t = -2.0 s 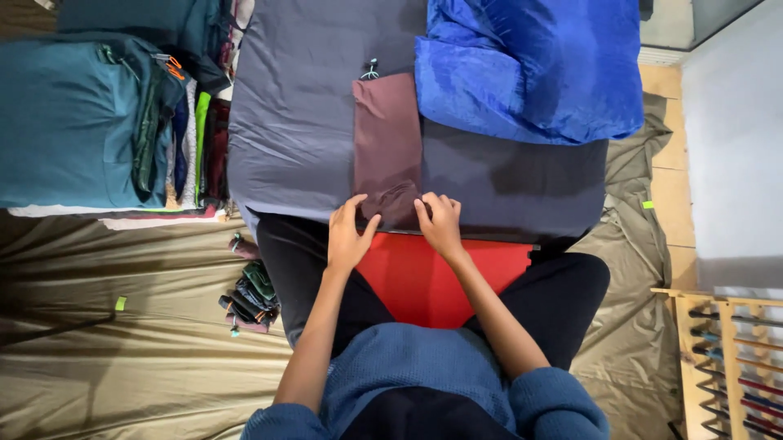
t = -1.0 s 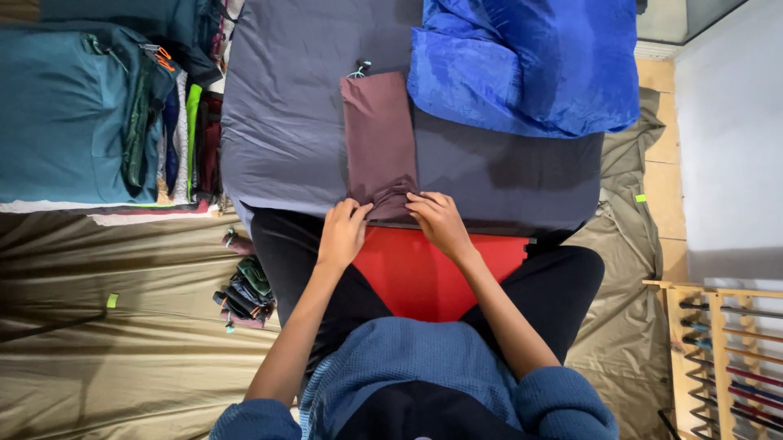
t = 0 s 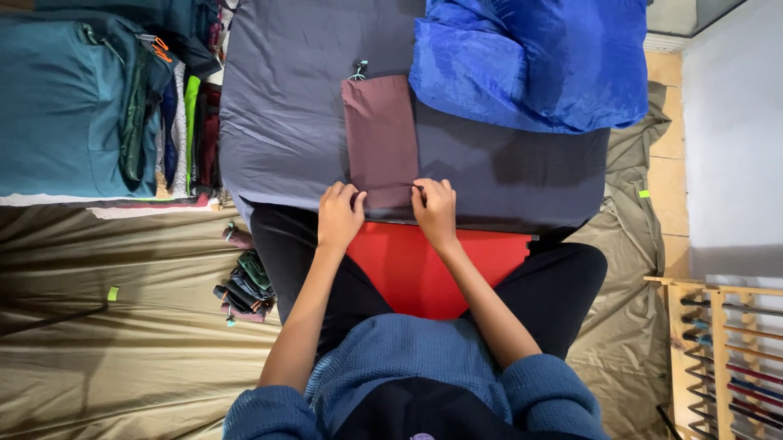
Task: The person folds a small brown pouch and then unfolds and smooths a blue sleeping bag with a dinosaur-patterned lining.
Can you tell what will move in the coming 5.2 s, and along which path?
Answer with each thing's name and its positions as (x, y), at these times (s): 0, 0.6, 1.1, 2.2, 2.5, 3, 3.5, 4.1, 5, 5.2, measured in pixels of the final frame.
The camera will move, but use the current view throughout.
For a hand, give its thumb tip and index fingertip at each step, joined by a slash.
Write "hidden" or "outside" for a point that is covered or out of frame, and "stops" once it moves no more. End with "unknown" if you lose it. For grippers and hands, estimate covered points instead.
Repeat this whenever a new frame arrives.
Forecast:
small brown drawstring pouch: (380, 143) (382, 143) (382, 146) (379, 150) (383, 153) (383, 154) (383, 154) (383, 168) stops
left hand: (364, 194)/(356, 196) (359, 214)/(368, 197) (356, 200)/(359, 191) (368, 215)/(374, 199) (364, 207)/(366, 199) (362, 190)/(359, 193) (370, 192)/(375, 191) (367, 217)/(370, 205) (362, 194)/(366, 194) (371, 207)/(371, 194)
right hand: (415, 188)/(416, 187) (409, 208)/(403, 192) (412, 199)/(410, 197) (407, 211)/(402, 194) (413, 204)/(409, 198) (412, 189)/(417, 184) (411, 190)/(403, 189) (413, 215)/(407, 205) (406, 194)/(411, 197) (406, 197)/(403, 196)

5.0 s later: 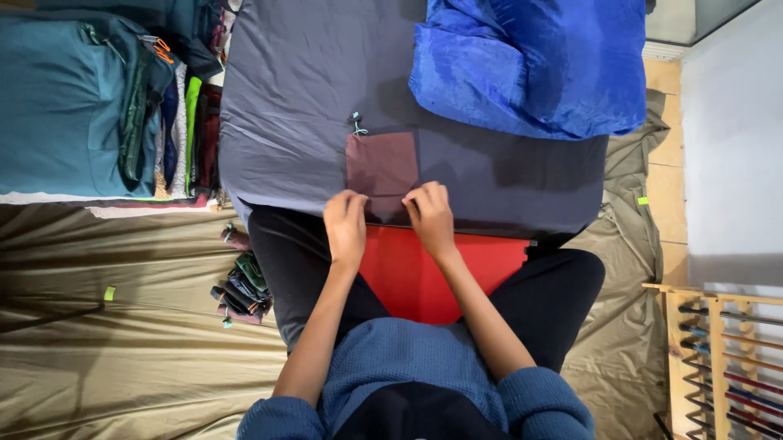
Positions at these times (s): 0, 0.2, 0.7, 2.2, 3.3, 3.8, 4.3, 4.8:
small brown drawstring pouch: (383, 175) (383, 174) (385, 177) (387, 191) (388, 192) (389, 198) (390, 197) (406, 197)
left hand: (361, 198)/(365, 198) (369, 211)/(370, 198) (358, 206)/(364, 200) (364, 213)/(365, 204) (370, 205)/(366, 197) (365, 209)/(362, 198) (366, 192)/(355, 176) (401, 196)/(399, 182)
right hand: (405, 199)/(409, 201) (405, 201)/(402, 200) (411, 212)/(409, 203) (413, 212)/(413, 203) (414, 202)/(410, 200) (414, 213)/(414, 203) (413, 195)/(421, 194) (415, 192)/(427, 190)

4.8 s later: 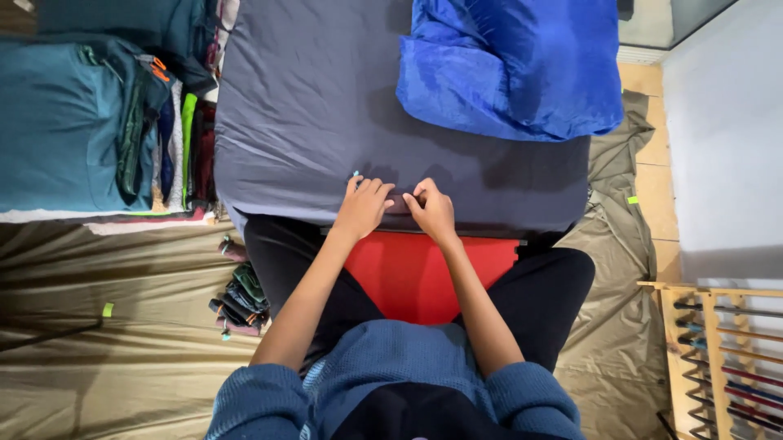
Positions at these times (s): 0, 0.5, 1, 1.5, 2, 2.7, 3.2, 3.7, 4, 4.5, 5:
small brown drawstring pouch: (398, 202) (401, 197) (397, 148) (394, 157) (343, 168) (324, 174) (401, 197) (402, 189) (394, 195) (399, 199) (419, 206)
left hand: (392, 201)/(391, 188) (413, 195)/(397, 195) (405, 148)/(393, 170) (409, 162)/(389, 147) (355, 160)/(346, 158) (335, 163)/(326, 164) (436, 203)/(419, 195) (420, 187)/(404, 170) (416, 186)/(384, 185) (419, 185)/(388, 190) (435, 203)/(415, 199)
right hand: (406, 197)/(417, 195) (419, 155)/(439, 148) (420, 204)/(430, 167) (464, 182)/(452, 165) (437, 221)/(436, 228) (452, 217)/(447, 216) (440, 227)/(436, 233) (456, 208)/(459, 208) (439, 204)/(455, 201) (437, 206)/(443, 195) (444, 203)/(465, 182)

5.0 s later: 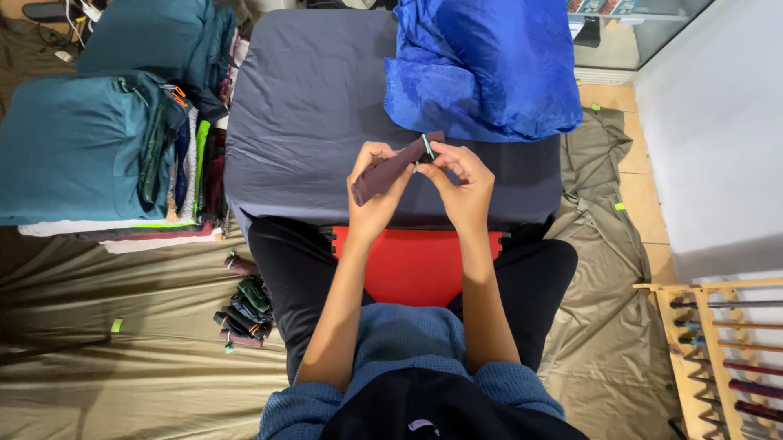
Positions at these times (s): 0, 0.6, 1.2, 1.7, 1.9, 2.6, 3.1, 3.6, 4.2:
small brown drawstring pouch: (395, 167) (398, 177) (394, 173) (388, 182) (389, 178) (377, 168) (384, 168) (374, 168) (408, 171)
left hand: (409, 164)/(391, 161) (399, 178)/(400, 168) (398, 166)/(389, 168) (394, 178)/(388, 173) (398, 177)/(387, 171) (395, 159)/(379, 173) (396, 158)/(381, 177) (386, 157)/(371, 173) (417, 171)/(400, 188)
right hand: (417, 165)/(432, 144) (413, 175)/(430, 175) (416, 161)/(427, 157) (413, 181)/(426, 175) (416, 175)/(428, 176) (395, 175)/(413, 165) (415, 159)/(420, 161) (399, 173)/(410, 167) (439, 160)/(442, 166)

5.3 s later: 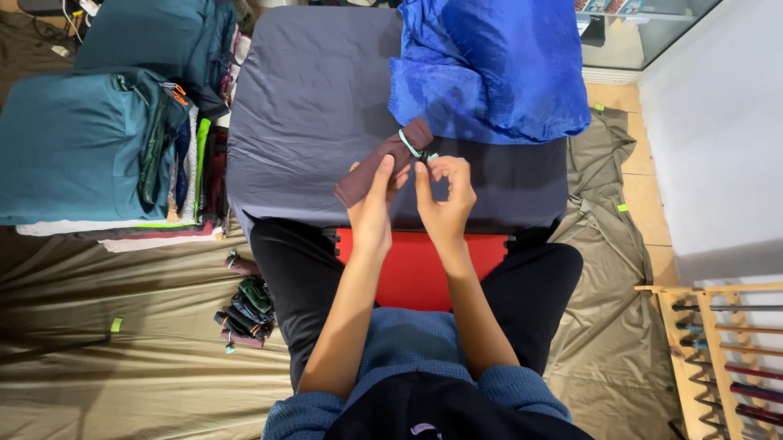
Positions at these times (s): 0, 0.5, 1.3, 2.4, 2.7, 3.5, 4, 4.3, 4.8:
small brown drawstring pouch: (383, 163) (380, 178) (341, 185) (235, 309) (253, 295) stops
blue sleeping bag: (488, 71) (488, 71) (488, 71) (488, 71) (488, 71) (488, 71) (488, 63) (493, 65) (402, 79)
left hand: (391, 152)/(379, 168) (375, 170)/(375, 168) (312, 176)/(328, 187) (243, 312)/(246, 328) (268, 333)/(261, 341) (253, 193)/(252, 177) (410, 119)/(384, 102) (432, 116)/(412, 115) (347, 139)/(325, 139)
right hand: (422, 162)/(431, 164) (428, 159)/(417, 157) (374, 166)/(369, 168) (409, 180)/(403, 185) (428, 187)/(424, 190) (438, 180)/(437, 176) (552, 129)/(579, 85) (562, 129)/(574, 95) (483, 145)/(484, 114)

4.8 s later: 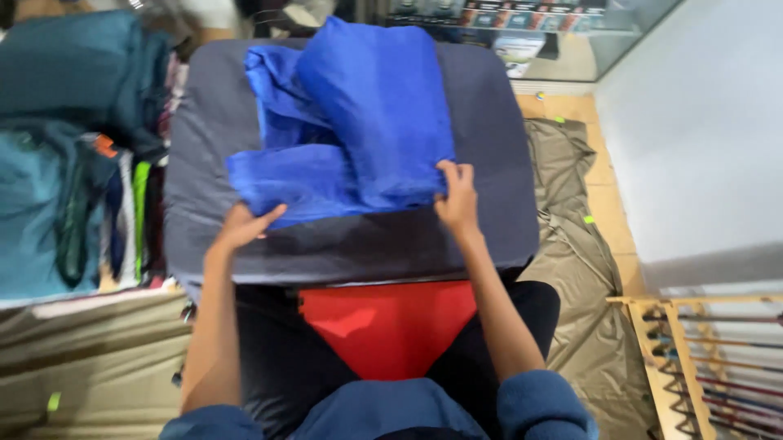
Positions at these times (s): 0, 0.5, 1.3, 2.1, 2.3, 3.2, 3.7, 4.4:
blue sleeping bag: (349, 128) (236, 171) (273, 173) (309, 172) (322, 173) (327, 174) (318, 176) (331, 197)
left hand: (290, 207)/(267, 203) (140, 256)/(62, 245) (381, 203)/(372, 172) (354, 235)/(355, 210) (355, 235)/(356, 211) (251, 219)/(243, 197) (212, 265)/(198, 241) (280, 199)/(290, 168)
right hand: (440, 197)/(438, 166) (301, 268)/(302, 224) (407, 244)/(418, 210) (454, 220)/(472, 196) (502, 221)/(520, 225) (490, 196)/(489, 176) (508, 242)/(512, 214) (462, 175)/(436, 150)

